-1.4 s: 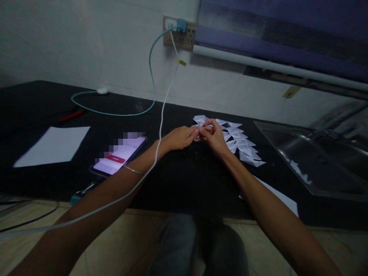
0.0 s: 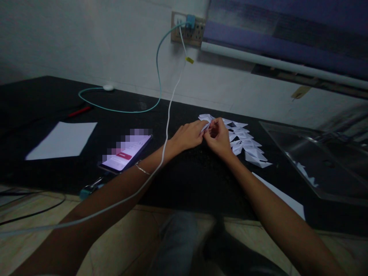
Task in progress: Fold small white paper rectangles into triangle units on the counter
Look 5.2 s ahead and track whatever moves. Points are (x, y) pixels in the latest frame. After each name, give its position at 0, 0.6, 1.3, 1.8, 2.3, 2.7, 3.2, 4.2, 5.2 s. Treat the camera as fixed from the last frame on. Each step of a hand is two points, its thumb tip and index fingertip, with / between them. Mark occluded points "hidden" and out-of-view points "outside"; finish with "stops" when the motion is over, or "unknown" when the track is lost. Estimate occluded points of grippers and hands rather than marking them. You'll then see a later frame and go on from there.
white folded paper boat: (205, 126) (206, 124) (202, 131) (204, 130) (203, 128) (204, 120) (204, 118) (198, 130) (204, 126)
left hand: (204, 132)/(209, 126) (209, 120)/(212, 129) (211, 134)/(208, 142) (205, 126)/(200, 138) (205, 123)/(201, 134) (200, 112)/(203, 121) (205, 115)/(206, 121) (204, 120)/(199, 130) (206, 120)/(199, 137)
right hand: (204, 131)/(210, 128) (210, 127)/(211, 129) (205, 128)/(205, 130) (205, 125)/(204, 129) (206, 124)/(205, 130) (212, 119)/(210, 124) (209, 120)/(210, 124) (200, 125)/(201, 132) (209, 123)/(210, 125)

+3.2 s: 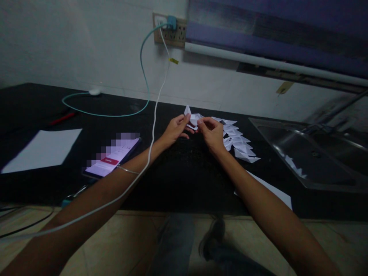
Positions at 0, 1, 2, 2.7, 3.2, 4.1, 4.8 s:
white folded paper boat: (191, 117) (186, 130) (192, 126) (194, 127) (194, 128) (193, 123) (199, 124)
left hand: (192, 114)/(194, 120) (191, 119)/(187, 129) (193, 119)/(188, 137) (194, 124)/(188, 139) (194, 126)/(188, 140) (194, 126)/(192, 139) (197, 126)/(196, 136)
right hand: (196, 119)/(198, 123) (187, 124)/(190, 131) (196, 122)/(198, 124) (199, 123)/(199, 127) (197, 120)/(201, 129) (195, 124)/(199, 123) (195, 128)/(195, 128)

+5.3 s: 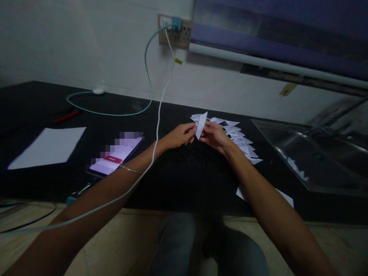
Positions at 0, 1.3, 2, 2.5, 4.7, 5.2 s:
white folded paper boat: (201, 125) (197, 130) (195, 128) (195, 131) hidden hidden
small white paper rectangle: hidden hidden hidden hidden (194, 141) (191, 126)
left hand: (197, 130)/(195, 137) (196, 134)/(192, 141) (193, 120)/(192, 139) (195, 134)/(197, 130) (199, 126)/(209, 139) (199, 126)/(199, 124)
right hand: (198, 128)/(199, 127) (199, 132)/(200, 132) (197, 132)/(194, 134) (203, 134)/(198, 135) (194, 125)/(193, 120) (202, 120)/(202, 126)

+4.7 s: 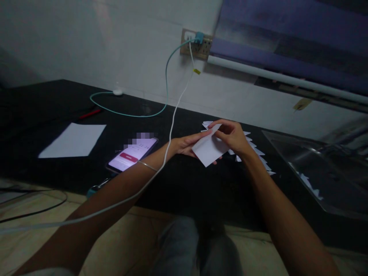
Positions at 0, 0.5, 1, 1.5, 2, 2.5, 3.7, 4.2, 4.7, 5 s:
small white paper rectangle: (209, 147) (206, 133) (207, 134) (208, 134) (209, 134) (209, 127) (209, 127) (206, 129) (203, 132) (204, 133)
left hand: (216, 133)/(223, 147) (215, 134)/(214, 131) (213, 134)/(210, 135) (215, 135)/(212, 135) (214, 135)/(211, 136) (211, 132)/(208, 133) (210, 125)/(200, 139) (205, 120)/(199, 134) (197, 119)/(197, 129) (200, 120)/(201, 128)
right hand: (211, 132)/(210, 128) (218, 128)/(216, 133) (216, 130)/(216, 142) (217, 129)/(215, 140) (218, 129)/(217, 140) (216, 130)/(215, 140) (213, 134)/(213, 143) (210, 136)/(212, 146) (207, 139)/(210, 149) (207, 138)/(208, 145)

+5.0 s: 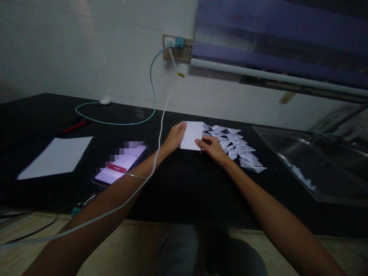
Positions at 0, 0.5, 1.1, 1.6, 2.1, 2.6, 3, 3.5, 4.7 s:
small white paper rectangle: (192, 136) (201, 137) (201, 136) (201, 138) (199, 142) (198, 143) (198, 149) (197, 151) (196, 146)
left hand: (187, 123)/(189, 131) (194, 134)/(197, 131) (193, 129)/(198, 131) (200, 133)/(196, 142) (200, 134)/(193, 146) (199, 137)/(192, 147) (201, 141)/(194, 150) (199, 139)/(194, 147) (196, 138)/(194, 145)
right hand: (195, 140)/(198, 147) (202, 135)/(202, 132) (205, 136)/(203, 132) (208, 130)/(203, 129) (198, 138)/(199, 139) (197, 140)/(197, 140) (195, 139)/(197, 146) (194, 141)/(194, 147) (197, 141)/(197, 138)

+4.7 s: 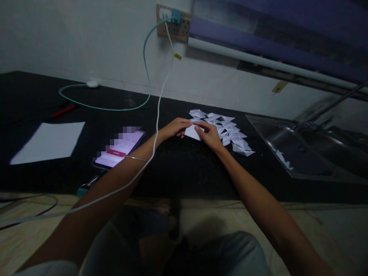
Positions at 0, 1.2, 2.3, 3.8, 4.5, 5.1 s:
small white paper rectangle: (193, 132) (197, 125) (200, 124) (196, 123) (196, 128) (194, 129)
right hand: (195, 127)/(194, 125) (202, 121)/(201, 123) (202, 118)/(210, 112) (197, 129)/(199, 113) (200, 122)/(198, 121) (198, 128)/(193, 125)

